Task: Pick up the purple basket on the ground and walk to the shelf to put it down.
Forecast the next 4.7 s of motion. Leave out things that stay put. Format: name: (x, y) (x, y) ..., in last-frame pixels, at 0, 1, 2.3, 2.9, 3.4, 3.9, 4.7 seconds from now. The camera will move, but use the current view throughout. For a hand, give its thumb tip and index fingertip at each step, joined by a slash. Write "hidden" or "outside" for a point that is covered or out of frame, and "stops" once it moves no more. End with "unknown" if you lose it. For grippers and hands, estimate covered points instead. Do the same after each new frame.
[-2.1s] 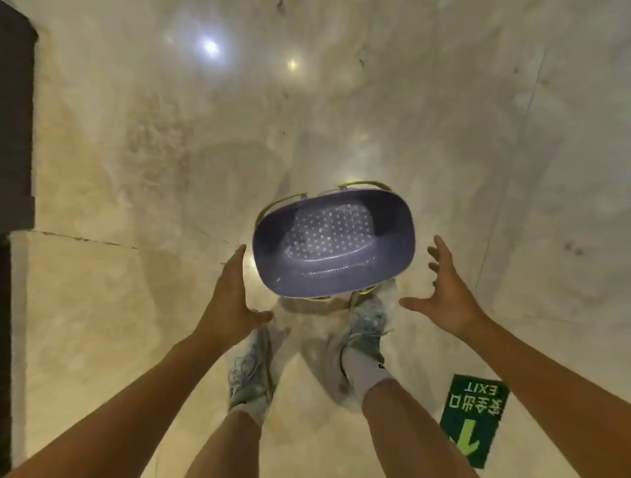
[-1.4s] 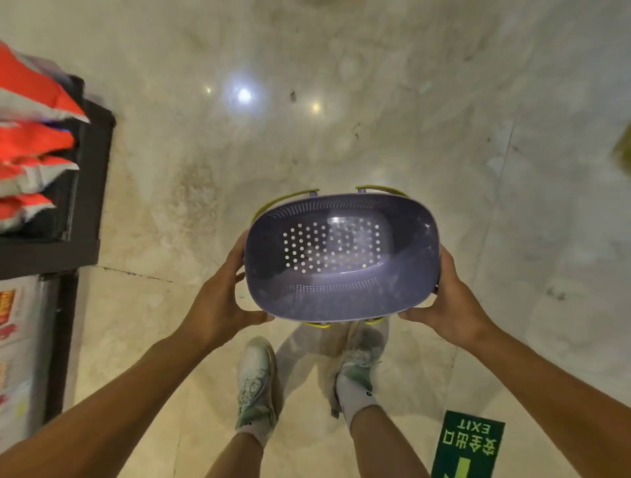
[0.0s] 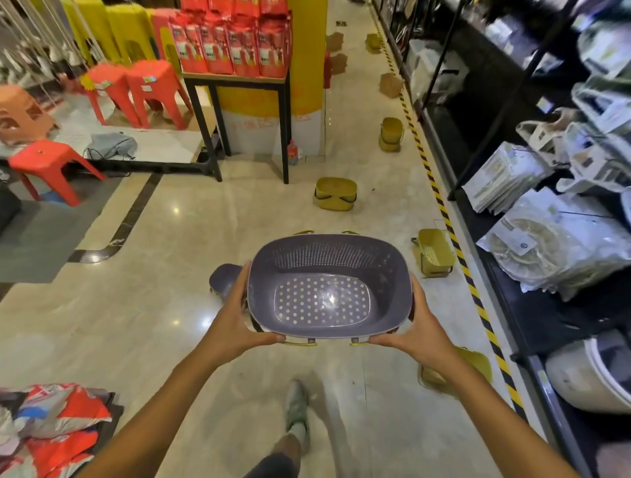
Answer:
purple oval basket: (329, 286) (399, 119) (403, 60) (393, 45) (396, 38) (408, 53) (397, 115)
left hand: (286, 333)/(250, 259) (381, 125)/(374, 87) (393, 58)/(383, 46) (387, 39)/(376, 28) (383, 28)/(385, 18) (395, 38)/(403, 31) (389, 99)/(402, 99)
right hand: (369, 339)/(403, 268) (418, 135)/(442, 111) (419, 58)/(427, 47) (407, 39)/(414, 31) (401, 33)/(416, 24) (411, 44)/(427, 47) (397, 101)/(408, 110)

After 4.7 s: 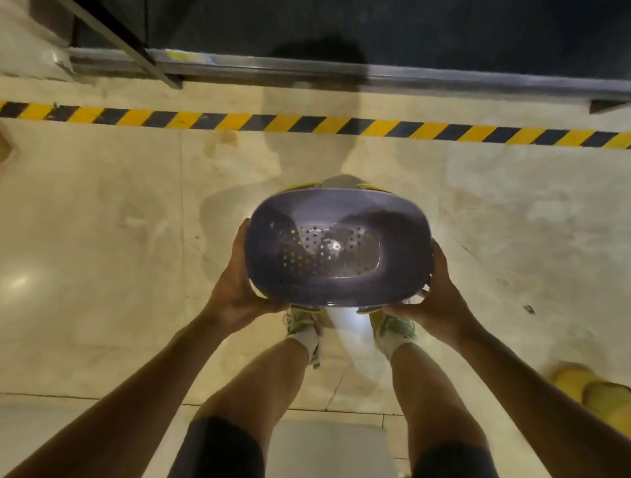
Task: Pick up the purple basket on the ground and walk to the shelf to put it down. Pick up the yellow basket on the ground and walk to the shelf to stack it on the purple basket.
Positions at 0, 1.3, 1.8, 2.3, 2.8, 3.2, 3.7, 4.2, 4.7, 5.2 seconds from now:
purple oval basket: (338, 247) (329, 226) stops
yellow oval basket: (596, 396) (596, 396) (596, 396) (596, 396) (596, 396) (596, 396) (596, 396) (596, 396) (592, 433) outside
left hand: (279, 305)/(260, 227) (318, 310)/(322, 229) unknown
right hand: (379, 305)/(416, 234) (474, 349)/(510, 272) unknown

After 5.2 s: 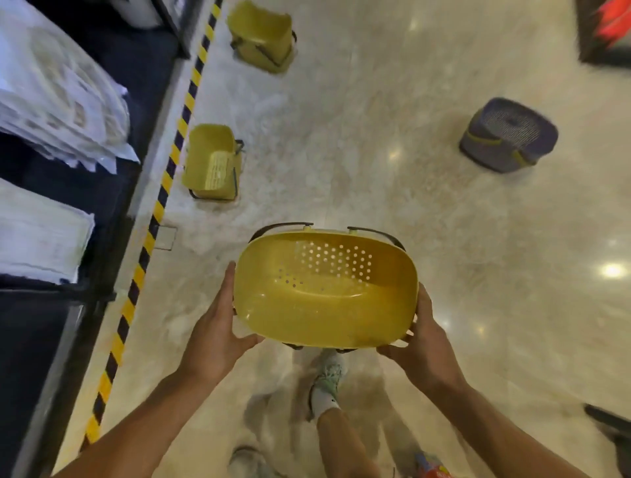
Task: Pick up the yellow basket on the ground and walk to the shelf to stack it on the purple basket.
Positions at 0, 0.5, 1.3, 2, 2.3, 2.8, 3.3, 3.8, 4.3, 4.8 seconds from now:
yellow oval basket: (325, 289) outside hidden outside outside outside outside outside outside outside
right hand: (370, 346)/(410, 280) outside unknown

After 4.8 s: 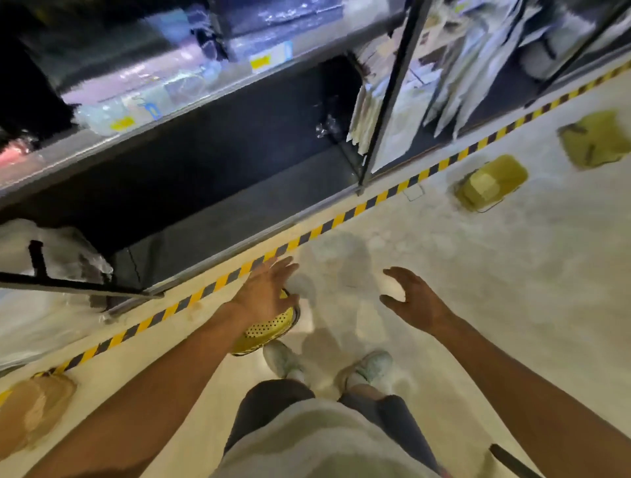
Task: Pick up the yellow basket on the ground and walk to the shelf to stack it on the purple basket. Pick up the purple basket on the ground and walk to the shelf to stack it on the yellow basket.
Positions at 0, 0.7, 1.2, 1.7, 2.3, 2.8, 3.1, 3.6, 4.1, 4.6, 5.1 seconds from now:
left hand: (300, 296)/(296, 263) outside outside outside outside outside outside outside outside outside outside
right hand: (383, 298)/(387, 272) outside outside outside outside outside outside outside outside outside outside

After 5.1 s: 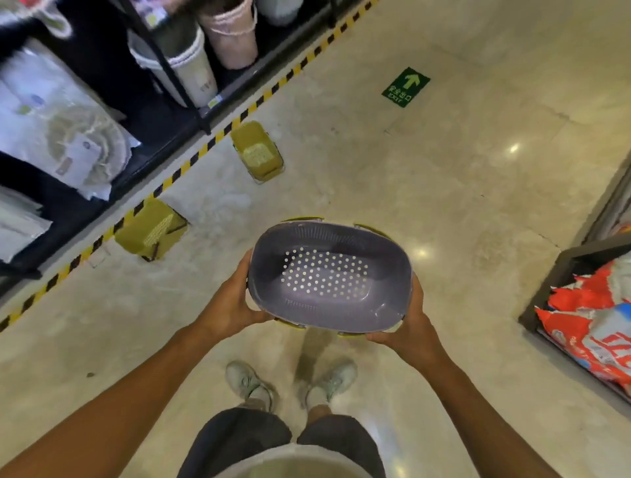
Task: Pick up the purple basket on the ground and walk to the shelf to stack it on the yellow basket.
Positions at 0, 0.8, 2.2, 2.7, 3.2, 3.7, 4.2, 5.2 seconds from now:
purple oval basket: (329, 277) outside outside outside outside outside outside outside
left hand: (282, 311)/(262, 246) outside outside unknown
right hand: (360, 331)/(400, 265) (14, 390)/outside unknown

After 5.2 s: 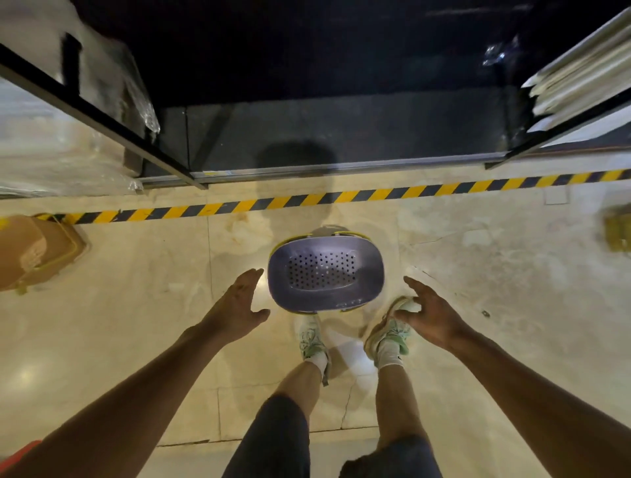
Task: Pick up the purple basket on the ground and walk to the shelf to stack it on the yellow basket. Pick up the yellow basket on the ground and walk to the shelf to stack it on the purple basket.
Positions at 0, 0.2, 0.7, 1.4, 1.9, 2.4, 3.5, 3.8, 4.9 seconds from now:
yellow rectangular slotted basket: (618, 231) (618, 231) (618, 231) (618, 231) (618, 231) (618, 231) (618, 231) (618, 231) outside
left hand: (270, 308)/(257, 265) (274, 314)/(267, 255) (493, 325)/(503, 229) outside outside outside outside outside outside
right hand: (394, 315)/(404, 277) (454, 330)/(461, 284) outside outside outside outside outside outside outside

